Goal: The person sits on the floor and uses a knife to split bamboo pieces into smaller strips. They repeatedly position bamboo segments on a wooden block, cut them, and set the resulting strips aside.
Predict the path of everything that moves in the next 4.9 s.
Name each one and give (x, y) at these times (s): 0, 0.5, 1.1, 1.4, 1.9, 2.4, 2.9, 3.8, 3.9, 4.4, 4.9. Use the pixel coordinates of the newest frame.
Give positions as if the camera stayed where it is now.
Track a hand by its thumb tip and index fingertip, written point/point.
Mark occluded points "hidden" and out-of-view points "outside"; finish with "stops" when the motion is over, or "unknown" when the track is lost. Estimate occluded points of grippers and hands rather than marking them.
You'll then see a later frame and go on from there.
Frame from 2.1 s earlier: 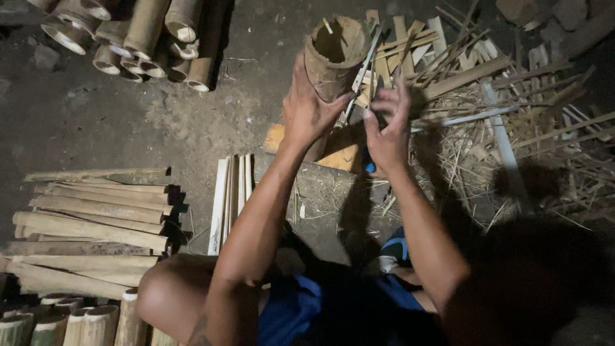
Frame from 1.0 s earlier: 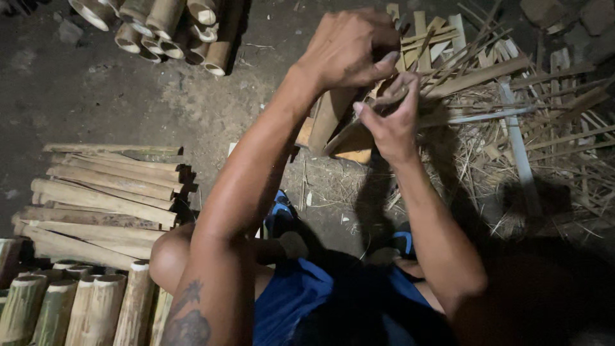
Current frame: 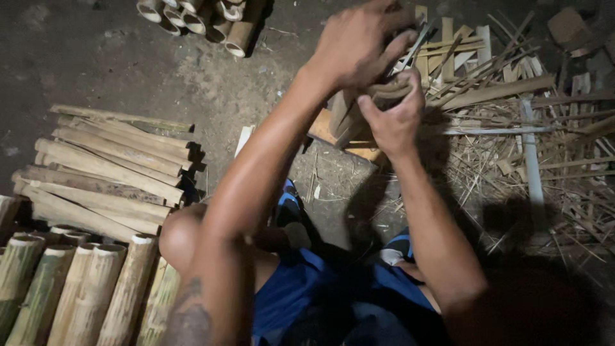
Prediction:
bamboo section, split down to a slat: (344, 101) (308, 70) (358, 105) (360, 104) (305, 91) (230, 72) (130, 47) (352, 89) (353, 91) (308, 82) (304, 30)
bunch of split bamboo slats: (370, 111) (438, 155) (375, 128) (378, 130) (448, 159) (281, 139) (244, 176) (246, 161) stops
curved bamboo slat: hidden hidden hidden hidden hidden hidden hidden (371, 84) (379, 92) (444, 140) (316, 117)
left hand: (408, 39)/(404, 25) outside (389, 52)/(396, 38) (389, 55)/(387, 52) (277, 18)/(267, 9) unknown
right hand: (361, 99)/(388, 81) (505, 142)/(539, 147) (380, 100)/(406, 80) (379, 99)/(410, 83) (506, 138)/(541, 135) (324, 76)/(331, 77) (253, 125)/(244, 113) (372, 95)/(391, 77) (373, 104)/(396, 89) (480, 131)/(499, 127) (373, 72)/(366, 70)

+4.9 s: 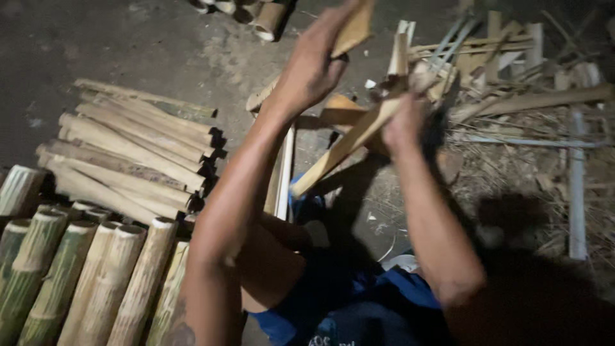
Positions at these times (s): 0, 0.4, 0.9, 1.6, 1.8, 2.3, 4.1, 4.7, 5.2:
blue-handled knife: (443, 111) (443, 111) (443, 111) (482, 120) (470, 115) (458, 109) (449, 97) (390, 146) (401, 156)
bamboo section, split down to a slat: (348, 38) (277, 27) (316, 54) (432, 119) (431, 126) (432, 134) (434, 121) (414, 135) (430, 89)
curved bamboo slat: (351, 142) (271, 150) (297, 154) stops
left hand: (335, 59)/(354, 1) (298, 43)/outside (338, 73)/(311, 6) (437, 147)/(441, 92) (433, 158)/(437, 103) (431, 163)/(438, 109) unknown
right hand: (416, 83)/(407, 79) (294, 121)/(291, 108) (398, 146)/(414, 133) (455, 181)/(463, 163) (452, 193)/(475, 162) (443, 192)/(456, 163) (462, 154)/(478, 133) (405, 171)/(414, 159) (391, 162)/(394, 167)

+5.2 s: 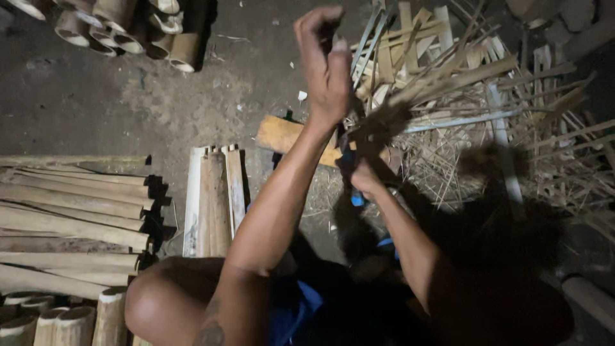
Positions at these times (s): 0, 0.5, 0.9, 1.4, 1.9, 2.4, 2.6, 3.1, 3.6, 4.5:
blue-handled knife: (347, 154) (368, 114) (339, 156) (419, 81) (378, 77) (349, 157) (356, 164) (323, 144) (350, 158) (339, 149)
bamboo section, split down to a slat: (341, 91) (350, 89) (305, 96) (323, 100) (327, 94) (297, 99) (290, 116) (302, 134) (293, 128) (305, 124)
left hand: (338, 40)/(334, 13) (351, 30)/(320, 1) (279, 33)/(259, 8) (301, 15)/outside (304, 13)/outside (257, 44)/(249, 22) (251, 80)/(236, 56) (295, 102)/(288, 94) (275, 88)/(271, 81) (294, 92)/(278, 73)
right hand: (339, 162)/(344, 166) (360, 136)/(369, 119) (350, 177)/(350, 170) (375, 133)/(380, 123) (360, 135)/(368, 128) (354, 187)/(361, 179) (355, 197)/(360, 191) (339, 181)/(332, 187) (354, 178)/(356, 182) (349, 177)/(347, 187)

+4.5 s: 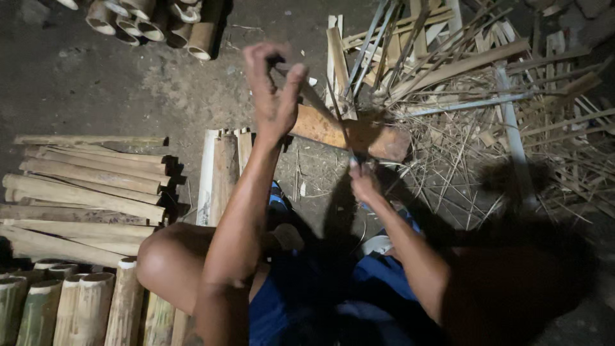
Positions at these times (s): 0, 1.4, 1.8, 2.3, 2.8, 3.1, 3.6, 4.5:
blue-handled knife: (344, 133) (353, 144) (335, 128) (357, 144) (381, 155) (377, 146) (351, 140) (343, 141)
bamboo section, split down to a slat: (309, 96) (304, 96) (305, 92) (289, 91) (293, 79) (307, 73) (298, 89) (290, 106)
left hand: (299, 65)/(285, 47) (285, 59)/(279, 53) (285, 53)/(275, 52) (284, 74)/(248, 66) (279, 80)/(270, 62) (324, 98)/(315, 92) (267, 62)/(264, 46) (235, 62)/(259, 71)
right hand: (353, 160)/(352, 170) (357, 162)/(359, 170) (342, 151)/(342, 166) (360, 168)/(360, 183) (386, 171)/(385, 180) (382, 173)/(380, 187) (359, 164)/(358, 169) (354, 167)/(355, 173)

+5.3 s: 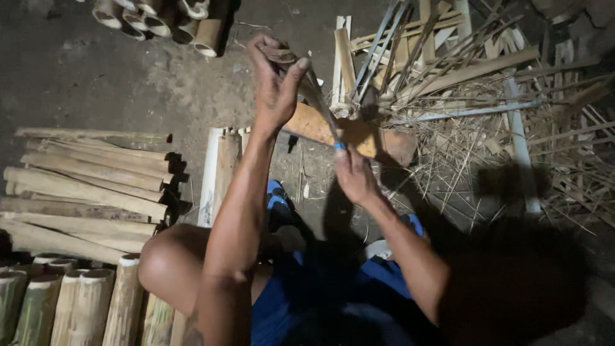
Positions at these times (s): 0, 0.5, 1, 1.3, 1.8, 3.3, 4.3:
blue-handled knife: (328, 115) (331, 113) (349, 143) (335, 132) (231, 166) (342, 126) (328, 157)
bamboo section, split down to a slat: (305, 85) (302, 92) (272, 88) (237, 56) (106, 170) (83, 212) (83, 212)
curved bamboo slat: (246, 142) (246, 142) (246, 142) (246, 142) (246, 142) (246, 142) (180, 157)
orange wooden block: (348, 135) (348, 135) (348, 135) (348, 135) (348, 135) (336, 146) (352, 166)
left hand: (305, 60)/(275, 39) (288, 46)/(256, 35) (274, 75)/(239, 78) (239, 33)/(205, 27) (151, 175)/(121, 182) (312, 148)/(315, 127) (251, 135)/(223, 129)
right hand: (345, 159)/(345, 161) (348, 150)/(348, 156) (352, 162)/(357, 174) (343, 152)/(345, 168) (264, 178)/(272, 190) (353, 166)/(360, 169) (343, 187)/(345, 183)

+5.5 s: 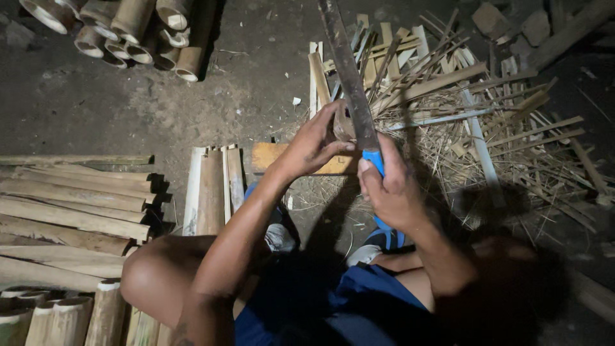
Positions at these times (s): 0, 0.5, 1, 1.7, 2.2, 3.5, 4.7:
blue-handled knife: (350, 82) (347, 82) (334, 91) (330, 68) (322, 101) (327, 151) (328, 154)
curved bamboo slat: (343, 125) (346, 124) (340, 133) (323, 118) (347, 106) (316, 93) (301, 93)
left hand: (351, 149)/(342, 100) (351, 145)/(338, 97) (347, 150)/(335, 106) (278, 24)/(261, 4) (295, 47)/(277, 59) (313, 45)/(297, 19) (284, 42)/(277, 18)
right hand: (364, 165)/(364, 137) (368, 162)/(374, 140) (366, 169)/(375, 148) (373, 132)/(380, 118) (363, 151)/(373, 144) (336, 170)/(341, 164) (336, 174)/(340, 171)

